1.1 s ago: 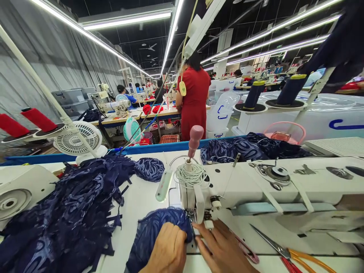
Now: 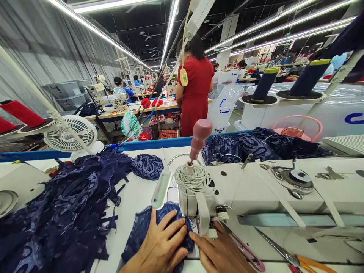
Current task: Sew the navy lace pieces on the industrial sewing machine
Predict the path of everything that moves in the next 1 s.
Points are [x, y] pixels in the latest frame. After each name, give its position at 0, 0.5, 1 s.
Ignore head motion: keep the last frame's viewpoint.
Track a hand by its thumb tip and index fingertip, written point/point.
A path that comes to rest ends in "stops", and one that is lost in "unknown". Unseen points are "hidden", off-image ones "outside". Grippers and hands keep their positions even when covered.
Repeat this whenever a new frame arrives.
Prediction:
navy lace piece: [154, 228] [156, 225] [154, 221]
left hand: [187, 246]/[188, 231] [179, 235]/[187, 227] [176, 225]/[187, 222]

